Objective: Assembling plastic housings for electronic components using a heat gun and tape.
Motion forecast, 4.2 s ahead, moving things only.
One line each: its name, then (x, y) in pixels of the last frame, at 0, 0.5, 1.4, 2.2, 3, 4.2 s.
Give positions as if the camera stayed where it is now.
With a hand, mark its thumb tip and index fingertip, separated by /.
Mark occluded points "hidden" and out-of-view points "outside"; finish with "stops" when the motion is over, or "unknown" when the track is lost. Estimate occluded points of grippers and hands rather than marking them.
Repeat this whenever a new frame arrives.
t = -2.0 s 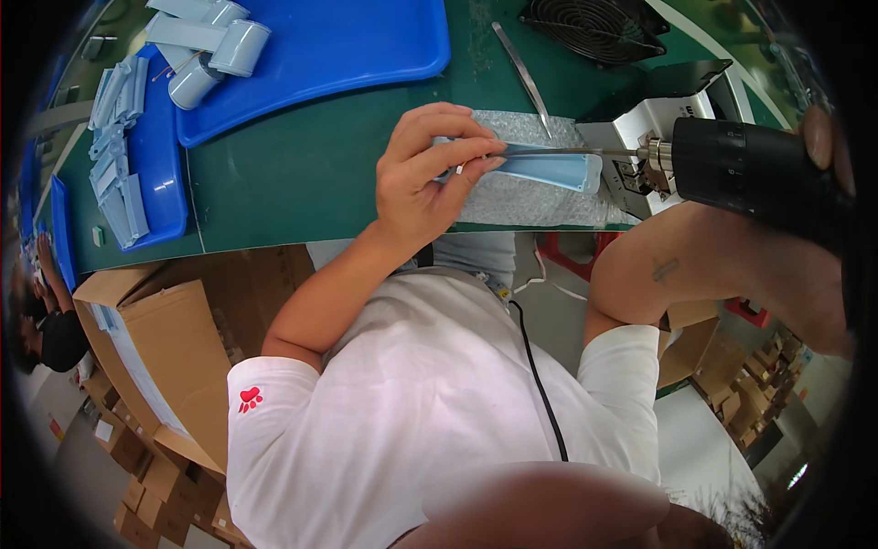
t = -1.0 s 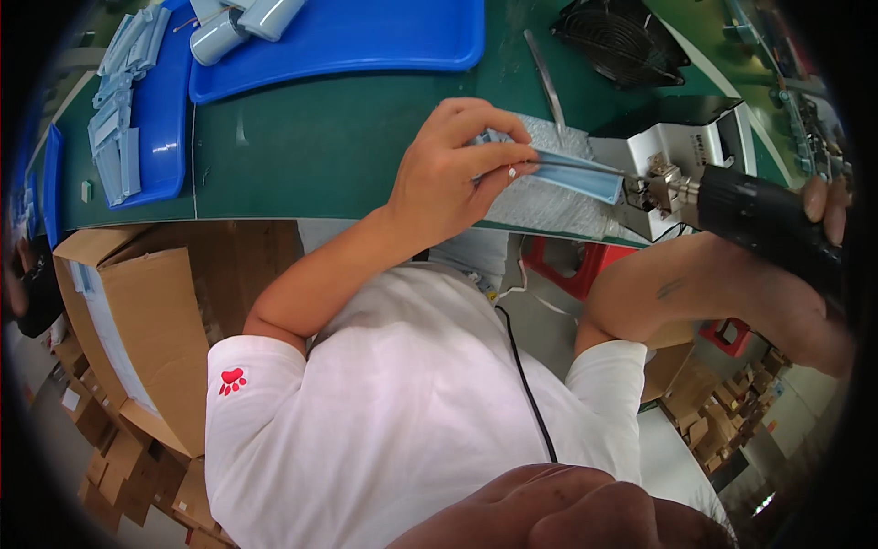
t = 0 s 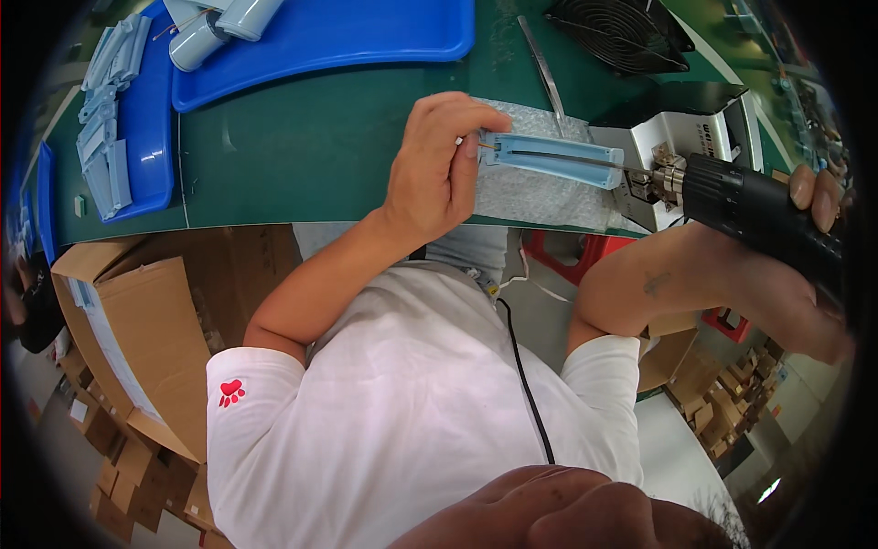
light blue fan housing with handle: (542, 156) (550, 156) (511, 110) (494, 30) outside outside
black electric screwdriver: (752, 209) (800, 282) (829, 365) (835, 228) hidden hidden
left hand: (470, 137)/(499, 123) (473, 141)/(506, 121) (489, 159)/(493, 107) (467, 63)/outside (298, 69)/outside unknown

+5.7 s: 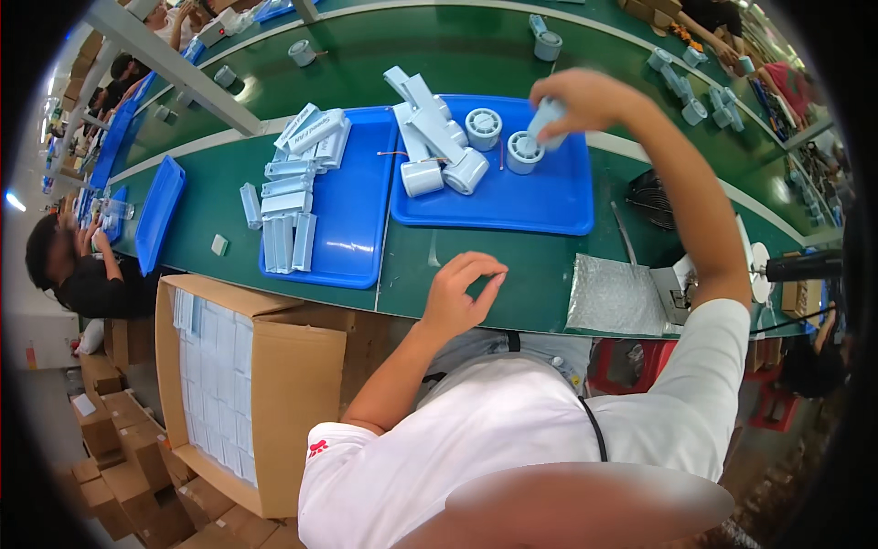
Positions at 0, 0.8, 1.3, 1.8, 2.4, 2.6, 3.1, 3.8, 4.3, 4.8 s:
black electric screwdriver: (801, 268) (801, 268) (801, 268) (801, 268) (784, 297) (811, 324) (802, 298) (799, 264) stops
round light blue fan head: (549, 122) (527, 204) stops
left hand: (499, 279)/(502, 272) (500, 291)/(499, 288) (492, 291)/(492, 290) (484, 287)/(488, 285) (482, 295)/(487, 290) (473, 298)/(479, 294) (463, 308)/(465, 302) (498, 288)/(482, 295) (499, 284)/(485, 301) (500, 291)/(485, 309)
right hand: (545, 138)/(540, 106) (523, 250)/(520, 224) (577, 297)/(581, 288) (569, 290)/(568, 287) (812, 316)/(807, 296) (804, 319)/(808, 310) (771, 288)/(781, 282) unknown

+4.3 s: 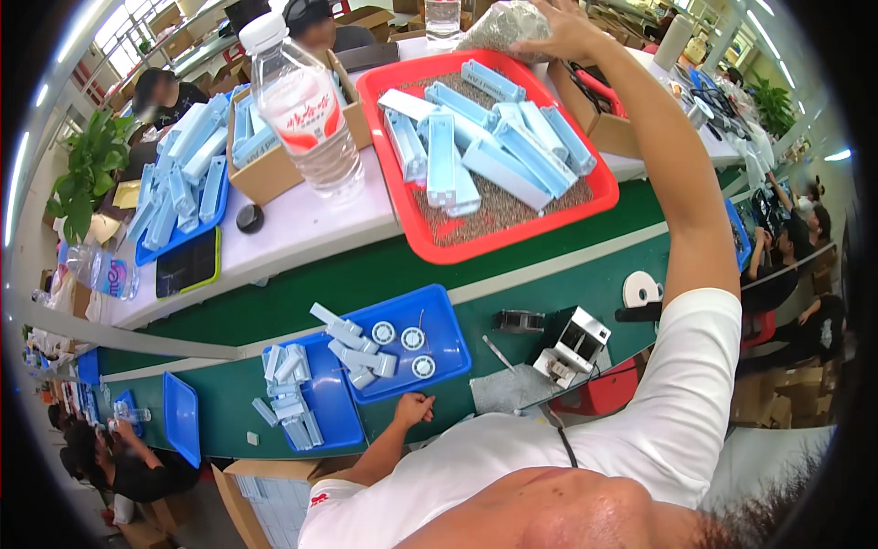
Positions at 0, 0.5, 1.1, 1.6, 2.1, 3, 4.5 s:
clear plastic bag of screws: (508, 30) (501, 34) (521, 31) outside (668, 301) (491, 399) (550, 404)
left hand: (435, 397)/(431, 409) (437, 402)/(433, 415) (438, 402)/(435, 415) (437, 401)/(434, 413) (432, 393)/(429, 405) (463, 424)/(447, 398) (536, 413)/(534, 396)
right hand: (524, 55)/outside (495, 28)/(520, 14) outside/(537, 8) outside (688, 294)/(701, 275) (485, 409)/(506, 394) (546, 435)/(557, 386)

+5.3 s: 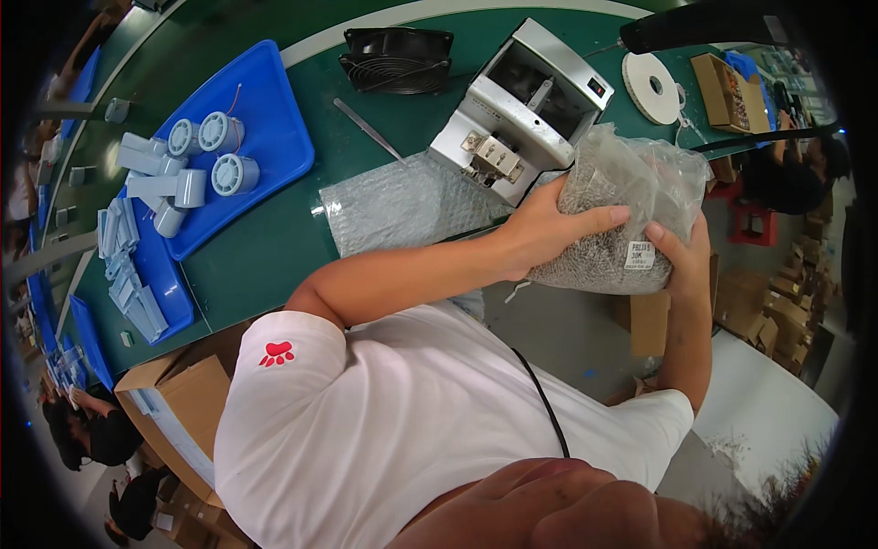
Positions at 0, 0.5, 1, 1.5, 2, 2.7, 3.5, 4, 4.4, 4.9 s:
clear plastic bag of screws: (620, 217) (625, 204) (637, 198) (647, 199) (649, 196) (648, 191) (650, 183) (651, 183) (641, 190) (636, 188)
left hand: (624, 214)/(615, 193) (613, 173)/(623, 191) (602, 154)/(629, 187) (601, 143)/(639, 182) (623, 154)/(643, 178) (615, 139)/(650, 172) (611, 141)/(656, 166) (611, 138)/(651, 171) (606, 146)/(641, 183) (600, 147)/(633, 172)
right hand: (652, 225)/(656, 177) (661, 211)/(657, 170) (685, 195)/(671, 149) (684, 180)/(678, 159) (689, 162)/(679, 154) (692, 152)/(683, 139) (689, 140)/(676, 132) (686, 140)/(673, 132) (681, 147)/(669, 140) (672, 150)/(656, 151)

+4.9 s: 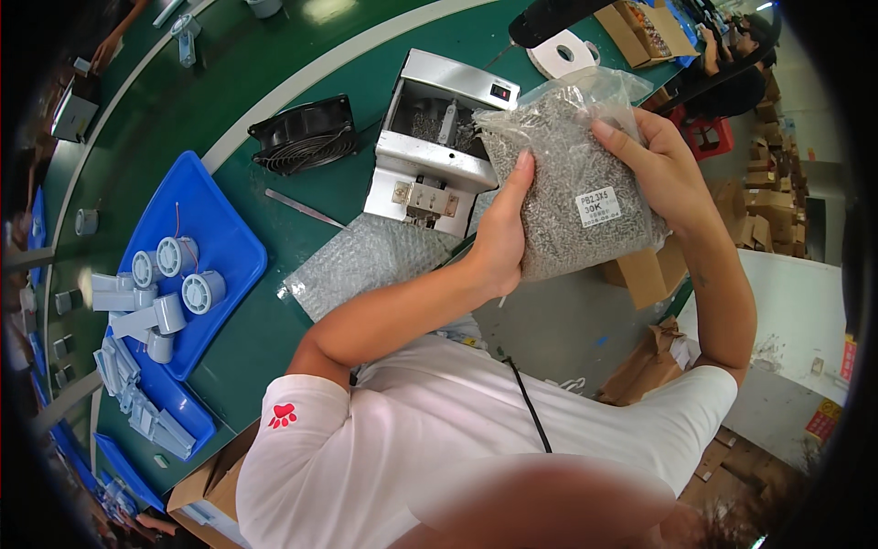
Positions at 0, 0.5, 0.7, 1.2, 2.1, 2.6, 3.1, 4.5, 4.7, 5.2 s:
clear plastic bag of screws: (572, 176) (576, 163) (571, 155) (560, 150) (569, 156) (567, 168) (571, 184) (285, 350) (270, 346) (277, 366)
left hand: (522, 152)/(565, 159) (515, 134)/(568, 143) (512, 126)/(568, 136) (500, 127)/(554, 125) (509, 123)/(560, 128) (541, 141)/(556, 151) (579, 207)/(551, 183) (304, 390)/(254, 350) (289, 372)/(243, 342) (301, 374)/(246, 339)
right hand: (594, 127)/(581, 131) (599, 103)/(582, 97) (587, 88)/(576, 87) (573, 85)/(559, 86) (590, 86)/(580, 84) (608, 121)/(594, 114) (613, 173)/(605, 159) (311, 316)/(291, 297) (283, 319)/(269, 309) (284, 362)/(261, 349)

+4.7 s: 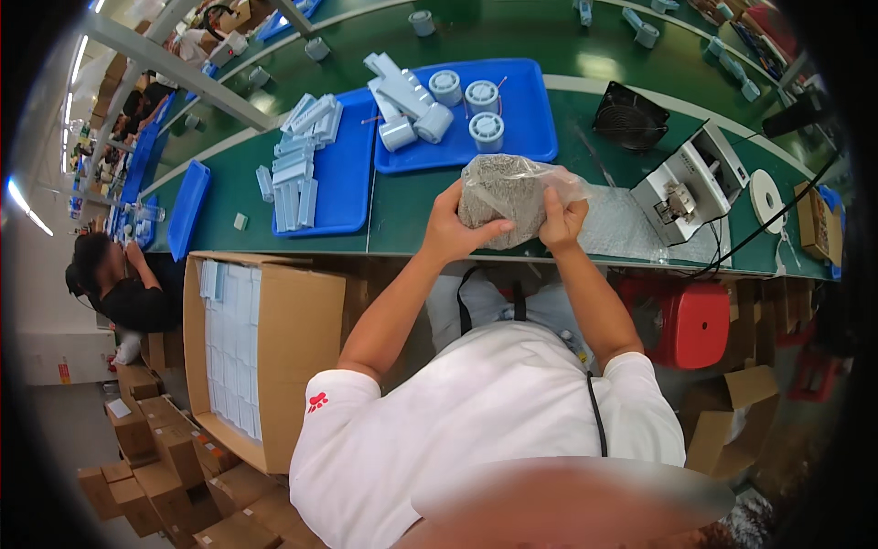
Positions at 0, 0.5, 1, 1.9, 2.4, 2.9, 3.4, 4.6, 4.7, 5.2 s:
clear plastic bag of screws: (514, 199) (514, 210) (506, 213) (486, 196) (490, 193) (477, 181) (484, 188) (475, 219) (475, 220) (488, 193)
left hand: (510, 227)/(494, 180) (510, 240)/(494, 182) (501, 255)/(480, 174) (429, 179)/(450, 167) (453, 184)/(457, 163) (445, 154)/(459, 156) (437, 165)/(464, 161) (495, 275)/(446, 199) (497, 264)/(436, 202) (472, 247)/(456, 201)
right hand: (546, 190)/(541, 176) (542, 202)/(551, 172) (542, 219)/(539, 207) (515, 160)/(508, 160) (516, 185)/(524, 132) (482, 170)/(489, 165) (499, 154)/(496, 154) (475, 204)/(469, 195) (481, 206)/(475, 198) (525, 132)/(518, 153)

